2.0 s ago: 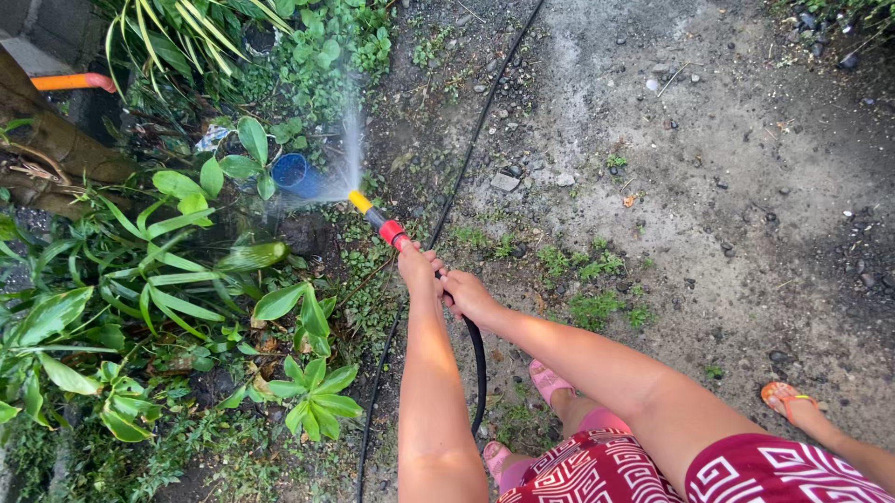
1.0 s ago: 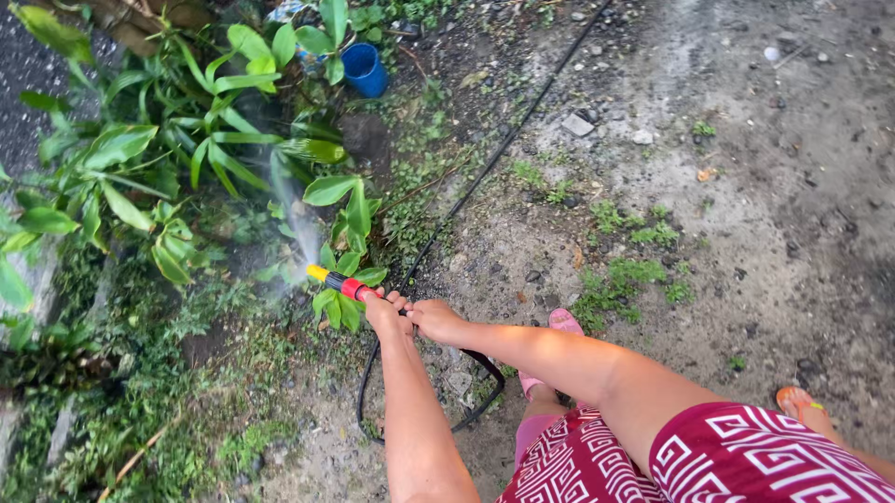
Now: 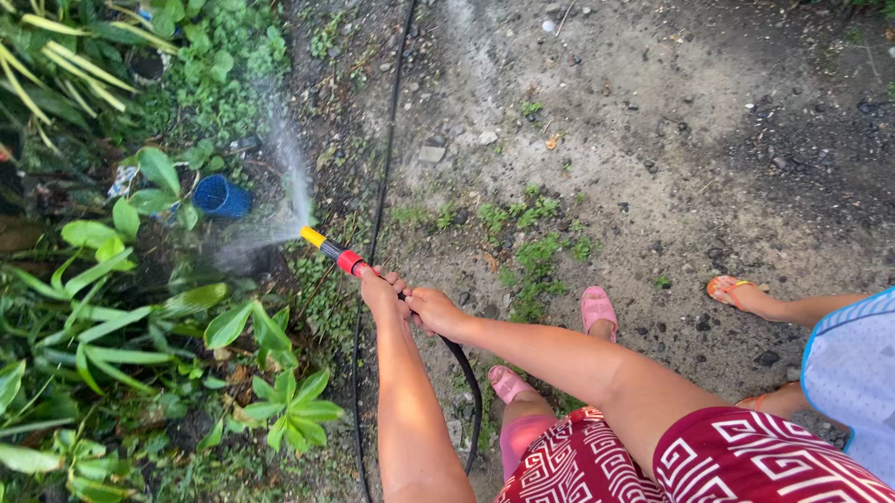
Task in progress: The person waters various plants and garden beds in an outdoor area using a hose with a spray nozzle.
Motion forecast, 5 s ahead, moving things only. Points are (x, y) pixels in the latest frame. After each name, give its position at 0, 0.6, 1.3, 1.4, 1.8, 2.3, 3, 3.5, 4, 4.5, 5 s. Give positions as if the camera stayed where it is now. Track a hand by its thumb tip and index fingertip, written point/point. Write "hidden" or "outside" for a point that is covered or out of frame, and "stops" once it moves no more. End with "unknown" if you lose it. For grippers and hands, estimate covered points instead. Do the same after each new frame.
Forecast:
black garden hose with red and yellow spray nozzle: (348, 261) (516, 104) (685, 49) (673, 55) (656, 45) (774, 7) outside outside outside outside outside
left hand: (362, 268)/(377, 271) (520, 124)/(527, 136) (678, 73)/(675, 92) (671, 75)/(670, 94) (650, 67)/(651, 86) (772, 29)/(764, 49) outside/(894, 17) outside/(886, 17) outside outside outside
right hand: (410, 299)/(410, 310) (545, 175)/(540, 188) (664, 137)/(650, 145) (658, 144)/(643, 151) (652, 132)/(640, 142) (761, 101)/(746, 107) (884, 70)/(868, 72) outside/(876, 69) outside outside outside

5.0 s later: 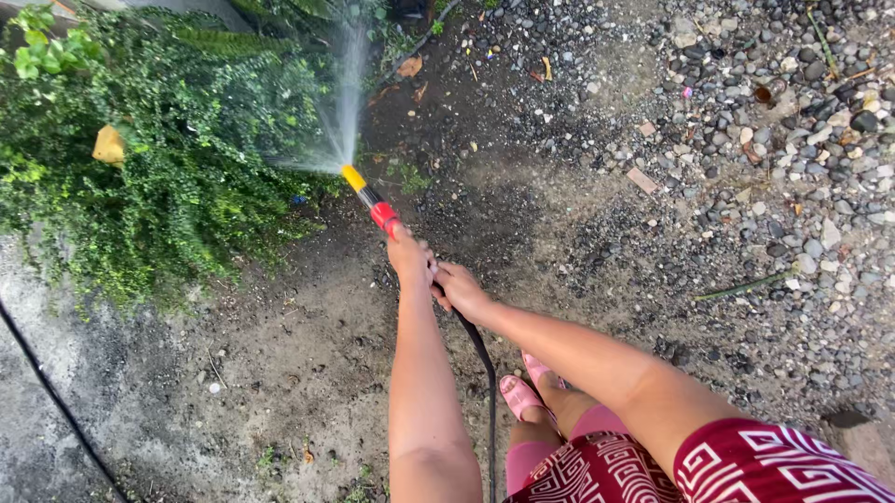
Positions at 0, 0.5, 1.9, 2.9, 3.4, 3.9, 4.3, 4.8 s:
black garden hose with red and yellow spray nozzle: (382, 214) (376, 236) (427, 72) outside outside outside (466, 42) outside
left hand: (396, 228)/(409, 233) (387, 248)/(403, 252) (438, 91)/(450, 102) outside outside (452, 1)/(465, 15) (471, 60)/(483, 71) outside
right hand: (434, 270)/(433, 285) (430, 290)/(428, 304) (482, 141)/(480, 153) (438, 28)/(433, 44) outside (500, 41)/(498, 60) (519, 86)/(516, 103) (519, 25)/(516, 39)

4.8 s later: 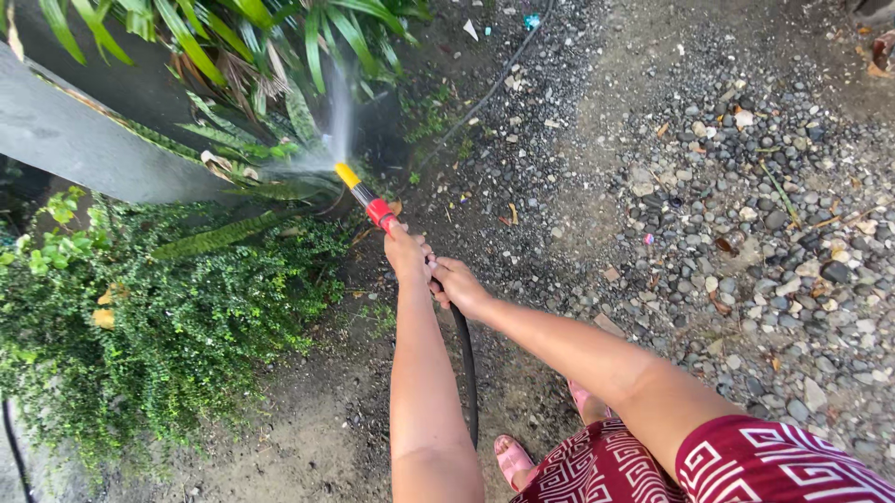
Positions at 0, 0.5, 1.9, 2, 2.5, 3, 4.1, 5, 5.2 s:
black garden hose with red and yellow spray nozzle: (378, 211) (325, 136) (431, 228) (430, 229) (431, 220) (405, 276) (345, 339) (339, 126) (360, 120)
left hand: (390, 223)/(406, 227) (340, 154)/(358, 160) (439, 238)/(452, 243) (439, 239)/(452, 243) (442, 232)/(454, 236) (417, 283)/(430, 285) (359, 339)/(376, 340) (356, 146)/(377, 151) (377, 143)/(395, 146)
right hand: (432, 264)/(430, 276) (394, 208)/(391, 224) (478, 269)/(479, 286) (478, 270)/(479, 285) (481, 267)/(481, 281) (458, 311)/(462, 328) (406, 368)/(412, 380) (432, 207)/(434, 229) (445, 204)/(446, 227)

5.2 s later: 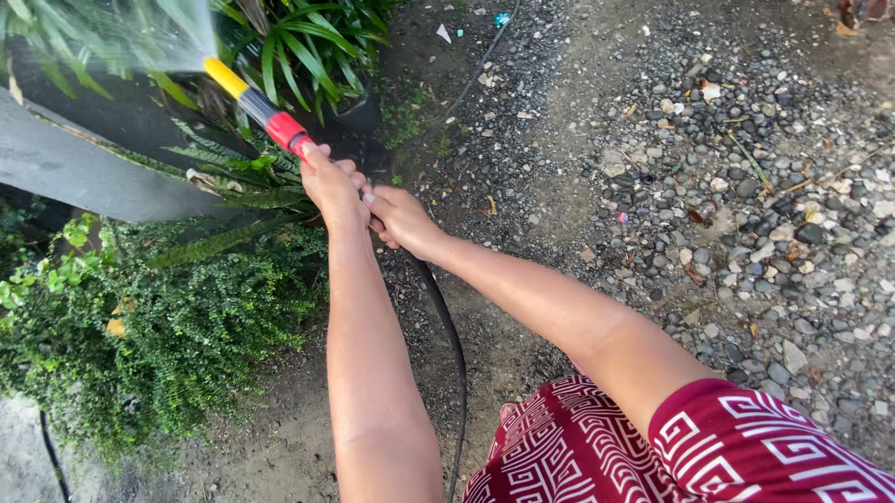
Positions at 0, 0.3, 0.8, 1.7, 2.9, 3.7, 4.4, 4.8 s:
black garden hose with red and yellow spray nozzle: (284, 129) (347, 177) (394, 232) (263, 100) (284, 75) (339, 241) (329, 330) (371, 264)
left hand: (305, 147)/(327, 149) (362, 188)/(379, 193) (406, 240)/(420, 244) (288, 122)/(309, 124) (309, 100)/(328, 104) (353, 248)/(369, 249) (348, 328)/(360, 327) (383, 266)/(399, 267)
right hand: (367, 195)/(371, 216) (409, 226)/(412, 247) (442, 270)/(444, 287) (352, 175)/(358, 196) (367, 160)/(369, 184) (397, 283)/(401, 298) (387, 341)/(395, 356) (420, 288)/(430, 308)

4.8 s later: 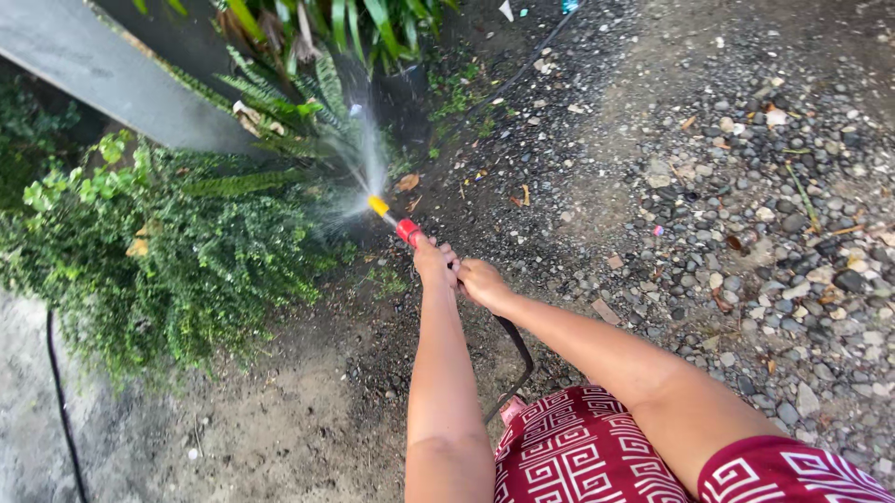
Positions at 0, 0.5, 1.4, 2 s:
black garden hose with red and yellow spray nozzle: (407, 231) (437, 185) (411, 210) (421, 247)
left hand: (418, 236)/(432, 240) (447, 196)/(462, 202) (422, 219)/(438, 226) (435, 252)/(448, 256)
right hand: (454, 264)/(459, 285) (484, 241)/(482, 256) (461, 258)/(463, 277) (473, 280)/(475, 297)

